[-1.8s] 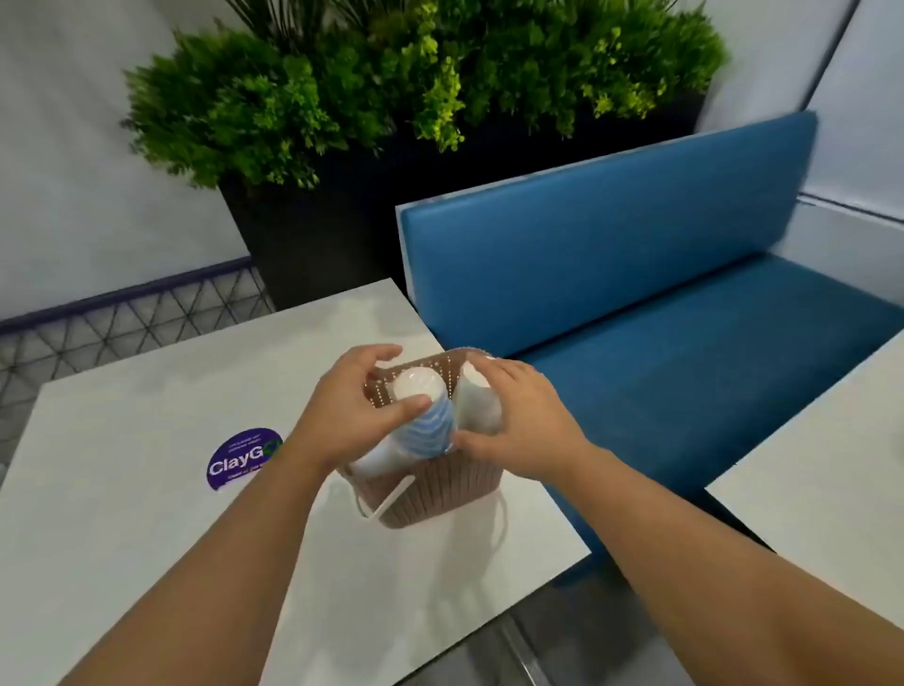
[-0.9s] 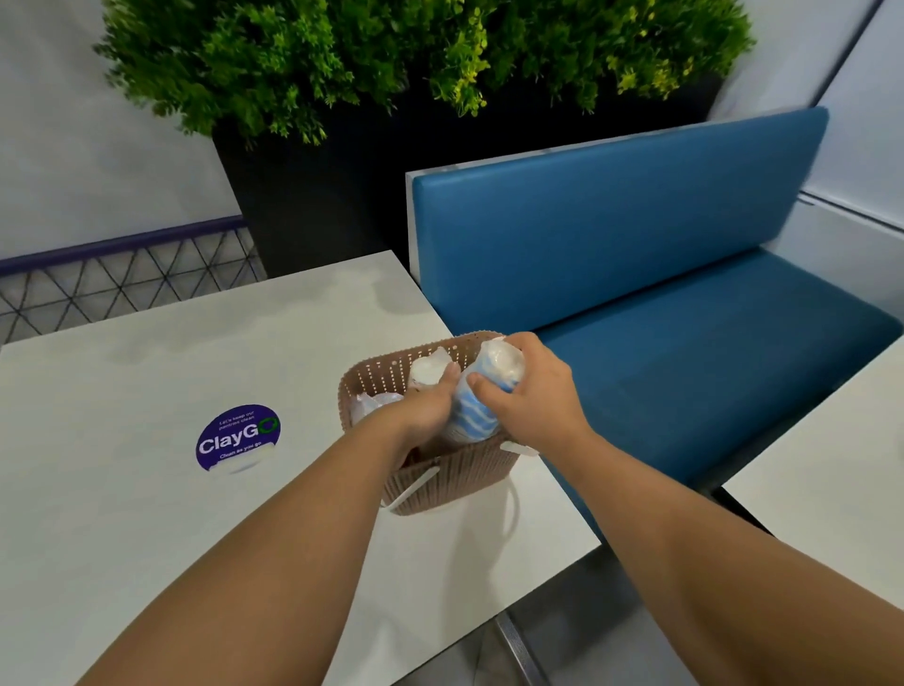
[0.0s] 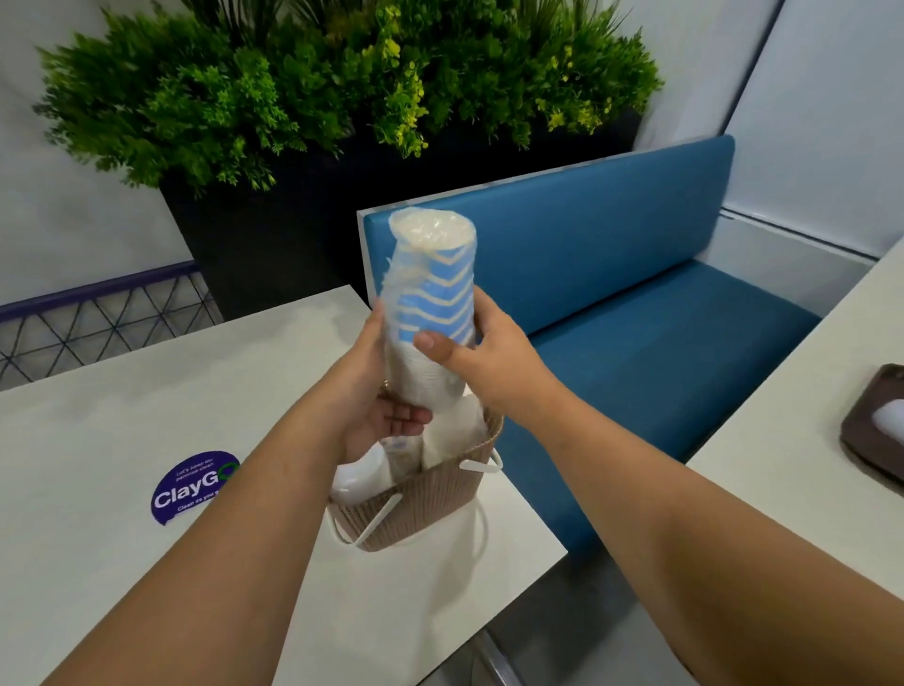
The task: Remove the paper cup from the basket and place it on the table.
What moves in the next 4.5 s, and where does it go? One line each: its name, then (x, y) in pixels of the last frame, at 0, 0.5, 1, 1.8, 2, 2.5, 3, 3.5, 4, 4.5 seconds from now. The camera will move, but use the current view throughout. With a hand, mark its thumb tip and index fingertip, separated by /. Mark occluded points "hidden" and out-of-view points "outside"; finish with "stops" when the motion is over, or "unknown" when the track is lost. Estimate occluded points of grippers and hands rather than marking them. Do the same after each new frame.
wrapped blue-striped paper cup stack: (428, 311) (851, 400) outside outside outside stops
wrapped white paper cup stack: (455, 429) (455, 429) (455, 429) (455, 429) (455, 429) (455, 429) (457, 412) (462, 405) (467, 415) (465, 395)
left hand: (392, 299)/(437, 355) (884, 473)/(821, 443) outside outside outside (834, 586)/(796, 551) (426, 376)/(435, 399) (458, 391)/(473, 416) (447, 412)/(446, 423) (451, 399)/(470, 412)
right hand: (410, 333)/(428, 291) (802, 405)/(777, 377) outside outside outside (877, 633)/outside (465, 410)/(483, 363) (448, 399)/(471, 381) (462, 409)/(483, 387) (457, 378)/(469, 348)

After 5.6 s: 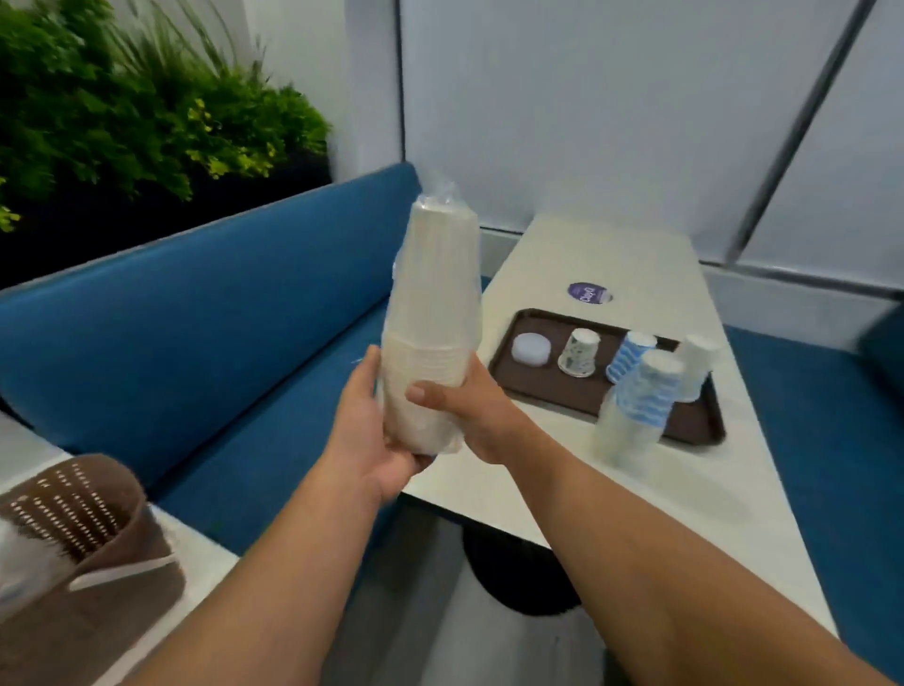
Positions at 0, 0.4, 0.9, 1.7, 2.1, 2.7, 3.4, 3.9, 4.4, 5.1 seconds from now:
wrapped white paper cup stack: (432, 325) (739, 437) (733, 450) (729, 420) (729, 428) stops
wrapped colorful patterned paper cup stack: (21, 566) (21, 566) (21, 566) (21, 566) (21, 566) (21, 566) (63, 540) (102, 555) (102, 562) (48, 522)
left hand: (391, 348)/(431, 363) (739, 551)/(719, 506) (738, 528)/(680, 493) (720, 540)/(671, 495) (685, 568)/(657, 512) (375, 490)/(365, 461) outside (74, 489)/(81, 534) (101, 527)/(82, 573) (30, 495)/(28, 535)
right hand: (397, 393)/(401, 352) (705, 502)/(694, 457) (716, 501)/(714, 465) (702, 461)/(722, 437) (733, 545)/(750, 531) (428, 526)/(429, 483) (1, 580)/outside (47, 544)/(100, 514) (56, 545)/(107, 523) outside/(13, 440)

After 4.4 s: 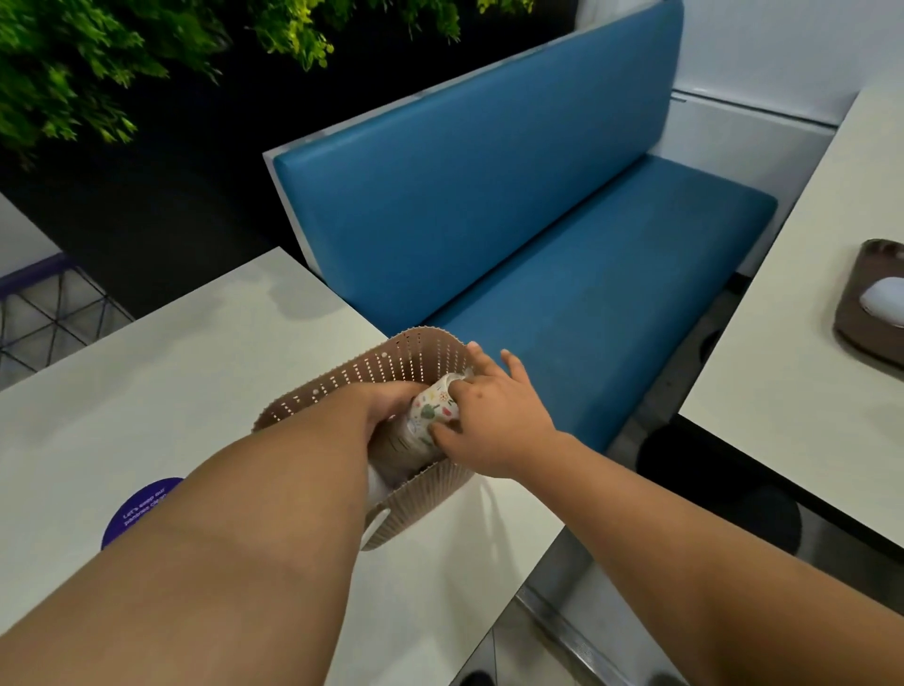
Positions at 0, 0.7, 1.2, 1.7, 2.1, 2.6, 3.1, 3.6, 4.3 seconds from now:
wrapped colorful patterned paper cup stack: (421, 426) (393, 389) (393, 348) (533, 263) outside outside outside outside outside
left hand: (437, 399)/(431, 439) (408, 362)/(410, 399) (369, 301)/(404, 363) (489, 261)/(487, 279) (803, 326)/(789, 343) outside outside outside outside
right hand: (434, 416)/(456, 402) (379, 388)/(408, 306) (360, 372)/(376, 331) (504, 273)/(489, 244) (847, 282)/(827, 244) outside outside outside outside

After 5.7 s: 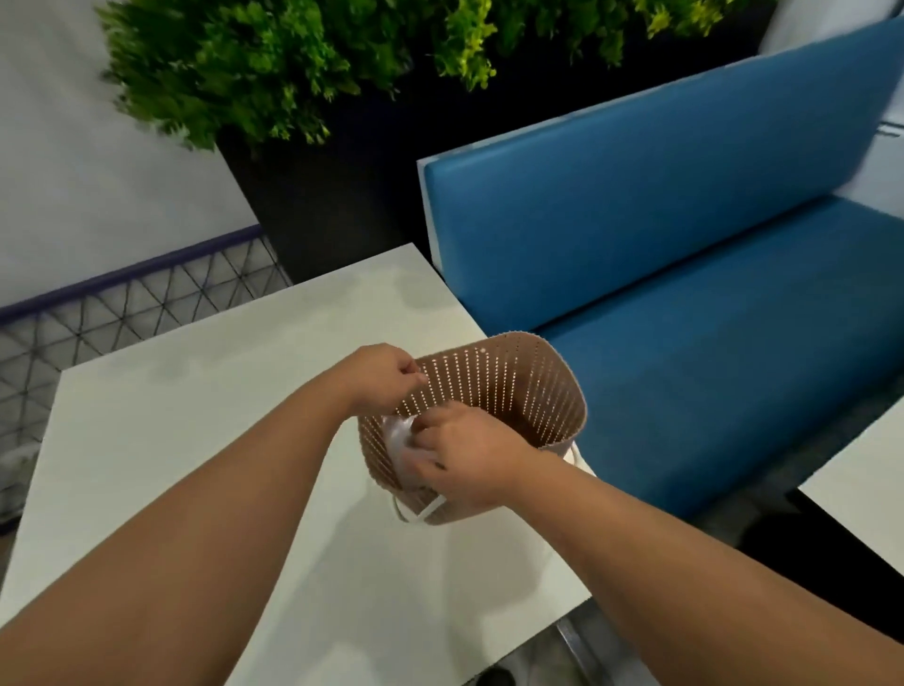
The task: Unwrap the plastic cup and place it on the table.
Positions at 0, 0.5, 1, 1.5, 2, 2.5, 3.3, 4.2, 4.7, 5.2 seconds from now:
translucent plastic cup stack: (404, 450) (428, 447) (447, 440) (572, 327) outside outside outside outside outside outside
clear plastic wrapper: (404, 450) (428, 447) (447, 440) (572, 327) outside outside outside outside outside outside
right hand: (409, 452)/(426, 463) (443, 448)/(475, 451) (463, 428)/(475, 437) (592, 321)/(598, 279) outside outside outside outside unknown

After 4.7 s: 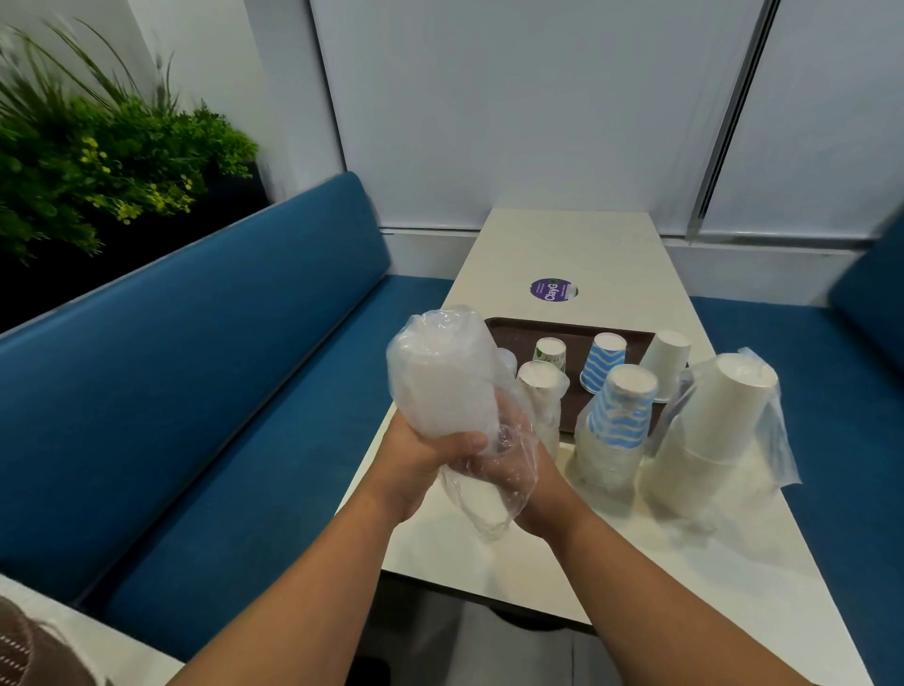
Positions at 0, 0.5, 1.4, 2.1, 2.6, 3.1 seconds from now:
translucent plastic cup stack: (441, 392) (467, 394) (471, 402) (475, 388) (477, 391) (484, 393)
clear plastic wrapper: (453, 410) (477, 418) (481, 421) (465, 392) (480, 395) (479, 364)

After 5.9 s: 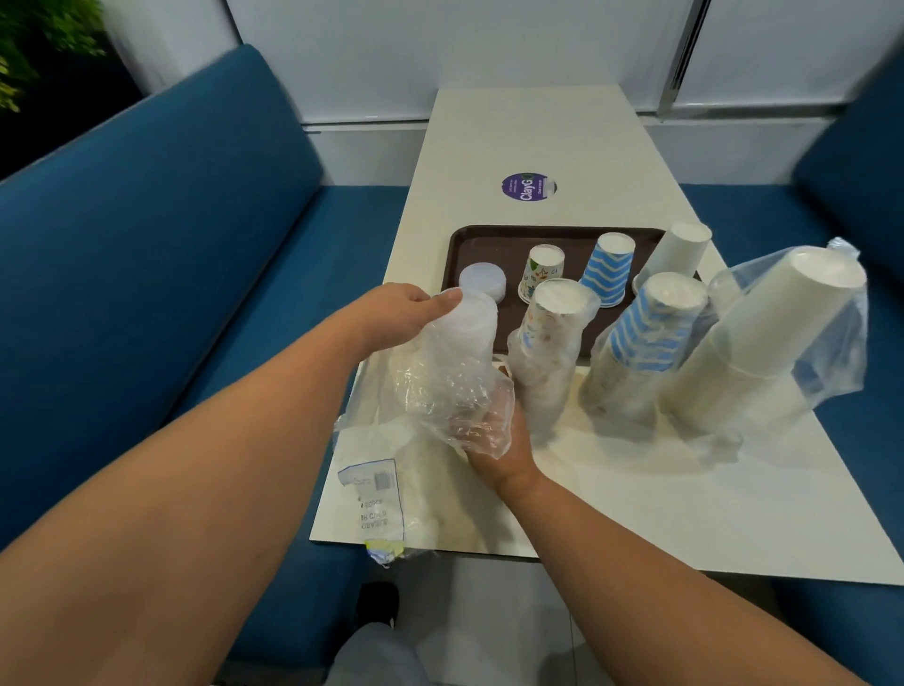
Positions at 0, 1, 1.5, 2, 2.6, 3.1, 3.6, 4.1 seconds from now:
clear plastic wrapper: (424, 417) (438, 567) (368, 638) outside outside outside outside outside
left hand: (460, 286)/(432, 303) (381, 532)/(350, 427) (308, 559)/(280, 568) (389, 668)/(380, 606) (467, 594)/(463, 580) (340, 633)/(343, 664) outside outside
right hand: (479, 393)/(467, 395) (457, 445)/(473, 451) (429, 498)/(455, 492) (428, 596)/(408, 555) (556, 588)/(488, 543) (502, 537)/(543, 588) outside/(422, 604) (443, 575)/(466, 580)

